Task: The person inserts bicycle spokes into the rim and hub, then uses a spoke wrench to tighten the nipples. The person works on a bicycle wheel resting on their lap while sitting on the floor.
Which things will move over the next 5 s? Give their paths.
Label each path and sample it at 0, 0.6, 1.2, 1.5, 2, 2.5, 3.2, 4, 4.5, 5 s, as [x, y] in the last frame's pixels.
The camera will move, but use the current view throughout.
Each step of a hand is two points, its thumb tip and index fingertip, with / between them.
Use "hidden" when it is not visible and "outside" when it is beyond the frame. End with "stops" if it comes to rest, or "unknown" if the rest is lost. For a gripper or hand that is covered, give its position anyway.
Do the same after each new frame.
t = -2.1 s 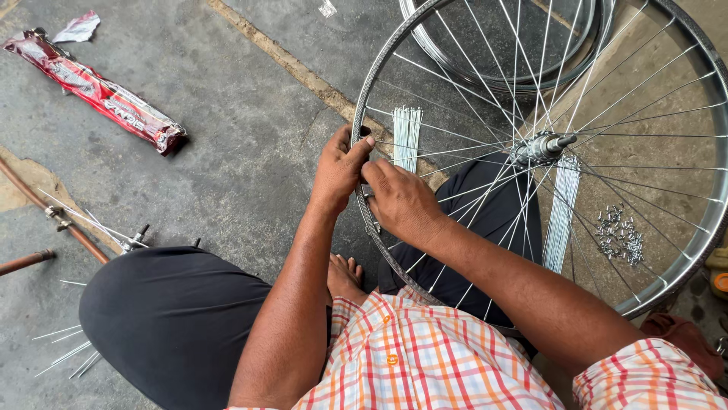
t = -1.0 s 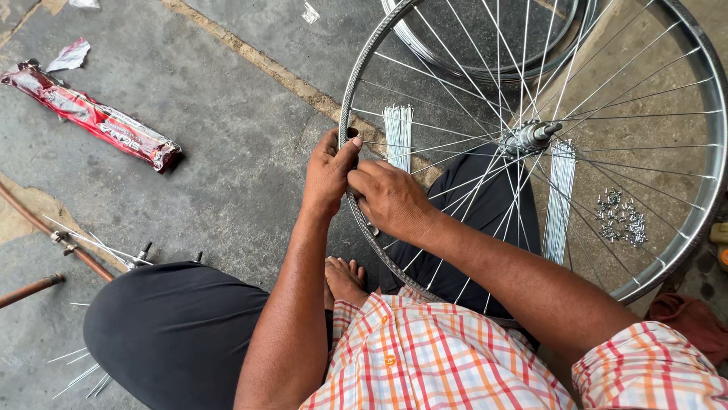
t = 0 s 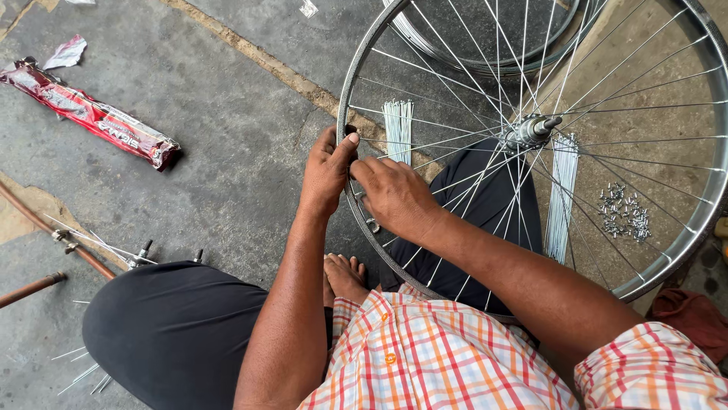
right hand: [365, 196]/[359, 175] [378, 196]/[372, 176] [382, 222]/[373, 195] [379, 220]/[379, 211] [379, 223]/[380, 212] [391, 251]/[388, 244] [386, 250]/[384, 240] [388, 250]/[383, 236] [386, 249]/[385, 241] [382, 242]/[384, 242]

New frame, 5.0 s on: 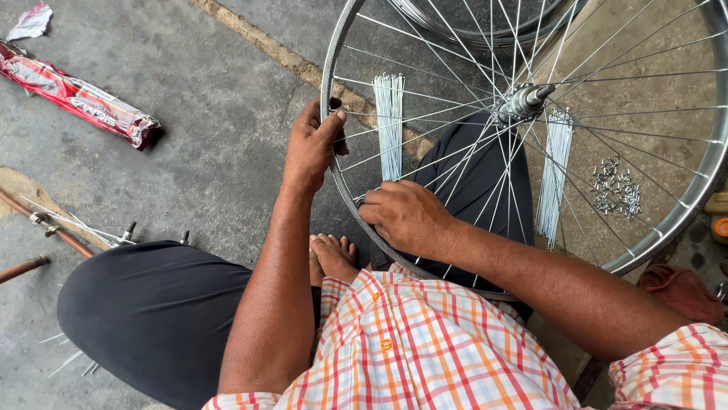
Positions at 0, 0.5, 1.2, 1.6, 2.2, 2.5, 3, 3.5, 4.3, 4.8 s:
silver spoked bicycle wheel: [520, 104] [520, 104] [517, 104] [523, 105] [525, 105] [522, 107] [503, 113] [493, 110] [231, 36] [238, 41]
small round metal spoke wrench: [358, 204] [358, 204] [358, 204] [358, 204] [358, 204] [358, 204] [358, 204] [358, 204] [358, 204] [365, 177]
left hand: [342, 112]/[339, 103] [344, 111]/[342, 105] [322, 102]/[329, 93] [329, 103]/[331, 90] [328, 104]/[329, 89] [329, 104]/[327, 90] [322, 109]/[325, 95] [340, 134]/[337, 113] [225, 132]/[205, 89] [246, 145]/[215, 111]
right hand: [373, 222]/[374, 221] [398, 249]/[399, 244] [355, 200]/[351, 198] [375, 184]/[371, 168] [359, 187]/[357, 168] [391, 238]/[387, 231] [404, 197]/[400, 185] [494, 58]/[527, 55] [351, 195]/[348, 171] [346, 212]/[345, 211]

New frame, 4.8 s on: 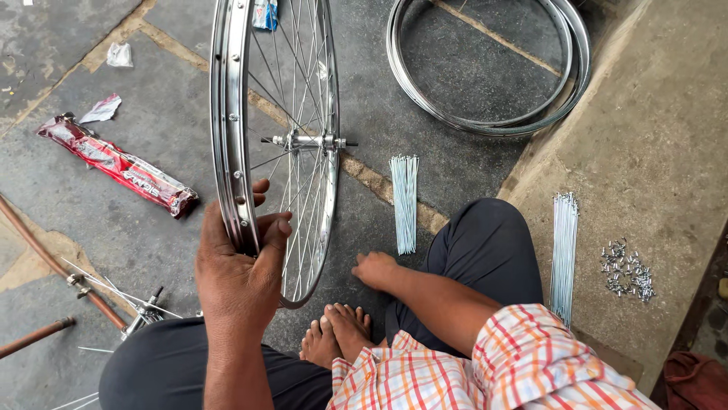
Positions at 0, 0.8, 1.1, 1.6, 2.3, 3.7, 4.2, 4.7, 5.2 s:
silver spoked bicycle wheel: [282, 141] [334, 224] [328, 239] [317, 248] [323, 244] [330, 245] [330, 246] [335, 246] [328, 251]
small round metal spoke wrench: [386, 250] [396, 207] [366, 192] [317, 200] [325, 199] [339, 203] [320, 202] [322, 203] [322, 208]
left hand: [281, 227]/[257, 198] [348, 256]/[331, 187] [317, 264]/[260, 181] [301, 290]/[257, 196] [304, 296]/[263, 201] [309, 302]/[277, 202] [311, 302]/[280, 201] [319, 302]/[288, 209] [319, 302]/[282, 219]
right hand: [359, 275]/[358, 273] [401, 212]/[402, 202] [356, 212]/[368, 191] [303, 220]/[319, 195] [318, 221]/[330, 194] [326, 223]/[343, 201] [330, 216]/[324, 189] [326, 211]/[322, 189] [289, 199]/[299, 183]

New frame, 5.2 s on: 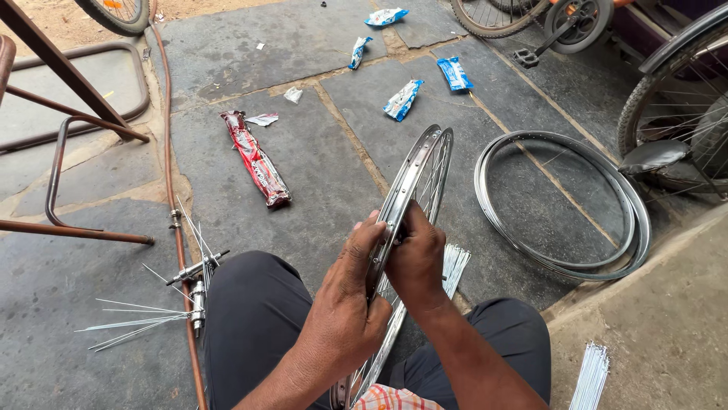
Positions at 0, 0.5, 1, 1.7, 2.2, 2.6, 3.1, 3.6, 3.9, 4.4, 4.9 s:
small round metal spoke wrench: [399, 235] hidden hidden [407, 263] [407, 234] [398, 250] [398, 244] [410, 227] [406, 234] [398, 247] [406, 254]
left hand: [366, 301]/[380, 221] [370, 304]/[364, 216] [375, 306]/[367, 217] [371, 325]/[386, 255] [376, 292]/[386, 217] [372, 292]/[389, 236] [371, 297]/[390, 239] [368, 320]/[373, 258] [371, 315]/[385, 247] [372, 296]/[389, 225] [383, 300]/[397, 246]
right hand: [375, 220]/[386, 213] [383, 247]/[403, 233] [392, 249]/[379, 225] [396, 263]/[400, 251] [391, 233]/[413, 220] [396, 258]/[402, 235] [399, 250]/[384, 230] [409, 236]/[415, 227] [397, 254]/[387, 245] [395, 259]/[399, 249] [405, 263]/[407, 250]

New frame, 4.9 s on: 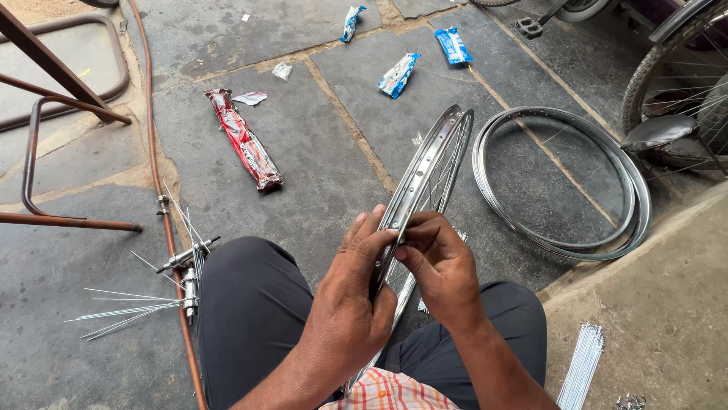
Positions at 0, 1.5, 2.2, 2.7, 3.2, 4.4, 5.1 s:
left hand: [377, 288]/[391, 233] [379, 294]/[392, 232] [379, 294]/[393, 242] [373, 308]/[383, 249] [386, 300]/[383, 229] [379, 308]/[374, 247] [377, 285]/[393, 218]
right hand: [399, 249]/[402, 236] [395, 240]/[415, 220] [399, 254]/[405, 238] [398, 242]/[387, 239] [389, 235]/[396, 217] [397, 258]/[411, 221] [412, 237]/[409, 218]

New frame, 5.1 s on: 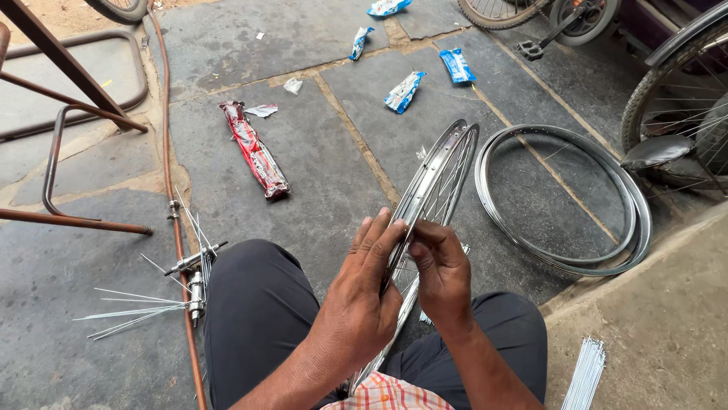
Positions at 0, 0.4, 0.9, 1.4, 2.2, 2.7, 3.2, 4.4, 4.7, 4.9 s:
silver spoked bicycle wheel: [409, 257] [411, 254] [413, 254] [413, 253] [420, 251] [425, 255] [430, 255] [415, 253] stops
small round metal spoke wrench: [409, 236] [410, 245] [412, 256] [411, 247] [420, 254] [425, 259] [431, 263] [433, 212] [399, 244] [403, 236]
left hand: [380, 290]/[397, 225] [380, 293]/[381, 223] [385, 298]/[378, 220] [382, 297]/[377, 219] [378, 315]/[392, 257] [397, 303]/[380, 223] [399, 307]/[387, 228] [376, 308]/[389, 245] [373, 297]/[387, 228] [372, 298]/[388, 229]
right hand: [415, 245]/[412, 227] [385, 253]/[395, 220] [391, 251]/[404, 246] [404, 257]/[392, 225] [407, 262]/[401, 250] [405, 244]/[421, 231] [411, 247]/[435, 233] [421, 227]/[432, 215] [397, 258]/[400, 240] [400, 236]/[387, 230]

